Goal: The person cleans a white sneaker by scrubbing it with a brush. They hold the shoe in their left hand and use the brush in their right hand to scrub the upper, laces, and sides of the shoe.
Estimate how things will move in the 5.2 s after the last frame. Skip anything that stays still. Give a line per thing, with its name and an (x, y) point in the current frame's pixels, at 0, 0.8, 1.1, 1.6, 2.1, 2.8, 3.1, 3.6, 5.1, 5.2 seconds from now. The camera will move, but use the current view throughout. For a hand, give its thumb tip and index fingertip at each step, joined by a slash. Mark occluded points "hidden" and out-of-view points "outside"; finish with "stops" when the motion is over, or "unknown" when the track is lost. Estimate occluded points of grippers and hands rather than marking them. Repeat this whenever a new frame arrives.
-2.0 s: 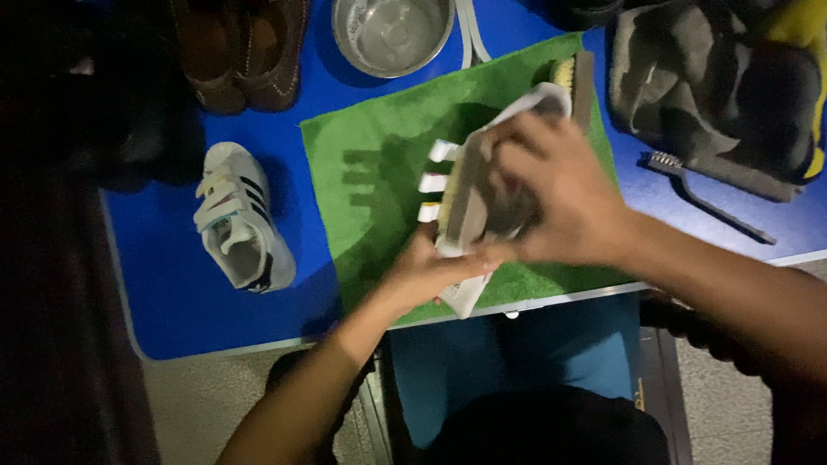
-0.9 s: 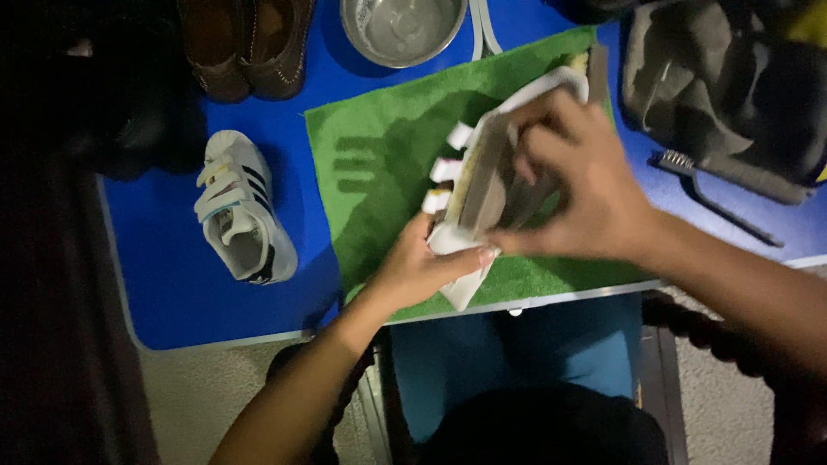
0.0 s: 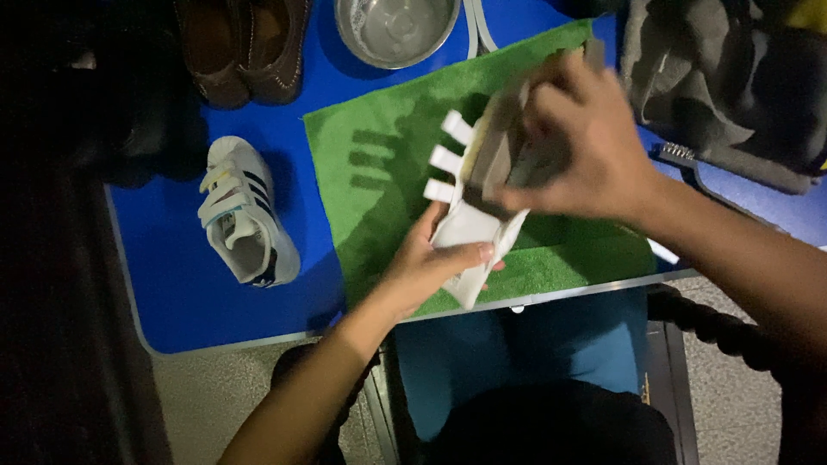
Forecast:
white sneaker with black stripes: (495, 191) (500, 191) (500, 192) (497, 188) (496, 184) (495, 189) (497, 185) (502, 186) (517, 180) (514, 184)
wooden scrub brush: (500, 145) (479, 190) (484, 174) (471, 196) (481, 178) (498, 150) (509, 137) (510, 144) (564, 116) (553, 134)
left hand: (488, 251)/(479, 211) (484, 258)/(465, 204) (486, 259)/(471, 205) (482, 258)/(467, 198) (482, 254)/(463, 196) (486, 257)/(466, 193) (483, 256)/(464, 199) (483, 258)/(464, 191) (489, 263)/(469, 180) (489, 263)/(463, 178)
right hand: (494, 214)/(531, 145) (477, 249)/(513, 183) (480, 244)/(526, 170) (478, 248)/(519, 177) (491, 228)/(536, 159) (495, 219)/(544, 147) (504, 200)/(558, 132) (517, 205)/(563, 125) (547, 178)/(603, 102) (547, 193)/(595, 117)

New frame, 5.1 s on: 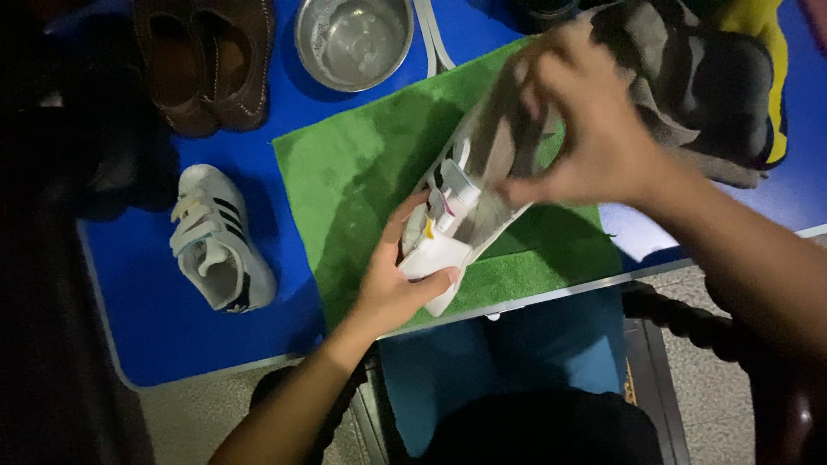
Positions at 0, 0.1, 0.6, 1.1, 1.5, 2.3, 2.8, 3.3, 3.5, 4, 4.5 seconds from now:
white sneaker with black stripes: (473, 191) (471, 195) (472, 194) (471, 189) (462, 202) (452, 187) (457, 177) (465, 171) (469, 174) (475, 189) (471, 193)
wooden scrub brush: (504, 129) (495, 147) (505, 142) (522, 102) (499, 177) (508, 162) (526, 142) (545, 131) (524, 160) (519, 174) (540, 147)
left hand: (453, 273)/(427, 193) (453, 273)/(421, 192) (458, 272)/(424, 196) (454, 276)/(426, 202) (453, 276)/(426, 203) (442, 266)/(405, 191) (433, 263)/(398, 186) (449, 268)/(400, 190) (455, 269)/(406, 191) (461, 277)/(415, 205) (464, 280)/(422, 210)
right hand: (495, 188)/(538, 113) (496, 202)/(531, 128) (508, 195)/(549, 116) (503, 191)/(555, 105) (492, 232)/(532, 169) (512, 223)/(559, 166) (518, 218)/(573, 158) (510, 207)/(579, 167) (519, 233)/(560, 188) (514, 215)/(565, 179) (509, 191)/(585, 158)

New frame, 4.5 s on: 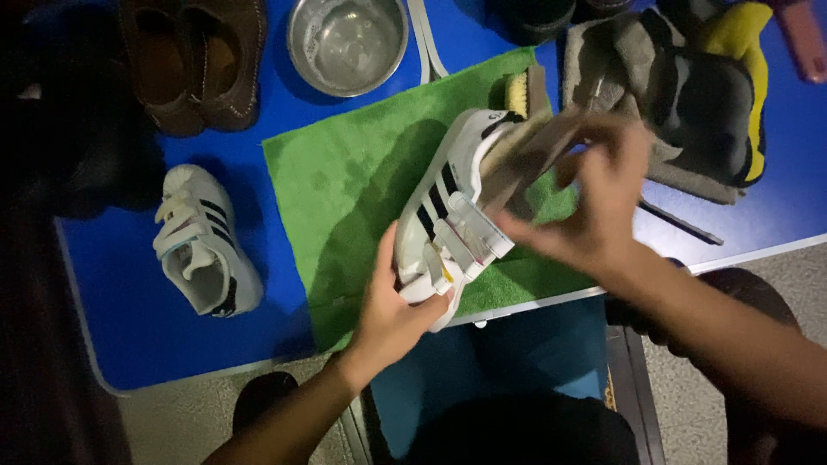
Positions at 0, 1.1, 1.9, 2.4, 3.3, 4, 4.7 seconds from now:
white sneaker with black stripes: (460, 207) (455, 207) (468, 211) (462, 203) (464, 216) (462, 203) (475, 232)
wooden scrub brush: (527, 165) (517, 170) (513, 187) (520, 172) (536, 159) (512, 205) (490, 193)
left hand: (452, 292)/(412, 222) (450, 292)/(403, 225) (458, 301)/(405, 231) (452, 303)/(404, 230) (462, 311)/(410, 239) (451, 298)/(400, 226) (461, 298)/(439, 233)
right hand: (497, 208)/(571, 178) (496, 210)/(562, 168) (502, 222)/(552, 182) (502, 219)/(569, 192) (510, 228)/(569, 190) (516, 280)/(563, 215) (472, 254)/(530, 201)

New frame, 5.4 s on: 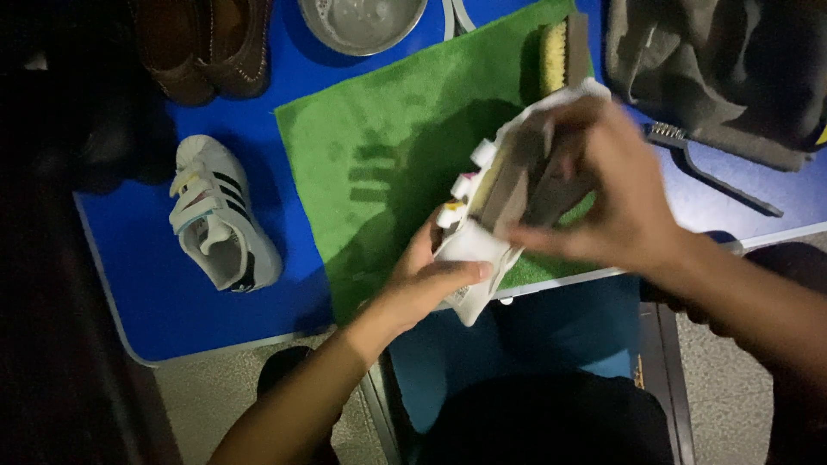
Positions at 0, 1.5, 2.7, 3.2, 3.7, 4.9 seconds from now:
wooden scrub brush: (510, 174) (511, 195) (520, 168) (526, 170) (530, 168) (493, 211)
left hand: (486, 270)/(475, 213) (491, 274)/(469, 205) (477, 275)/(473, 218) (481, 280)/(474, 227) (484, 285)/(477, 231) (486, 286)/(481, 237)
right hand: (500, 244)/(564, 182) (494, 253)/(549, 193) (516, 221)/(577, 155) (520, 235)/(573, 155) (513, 237)/(569, 166) (501, 265)/(546, 195)

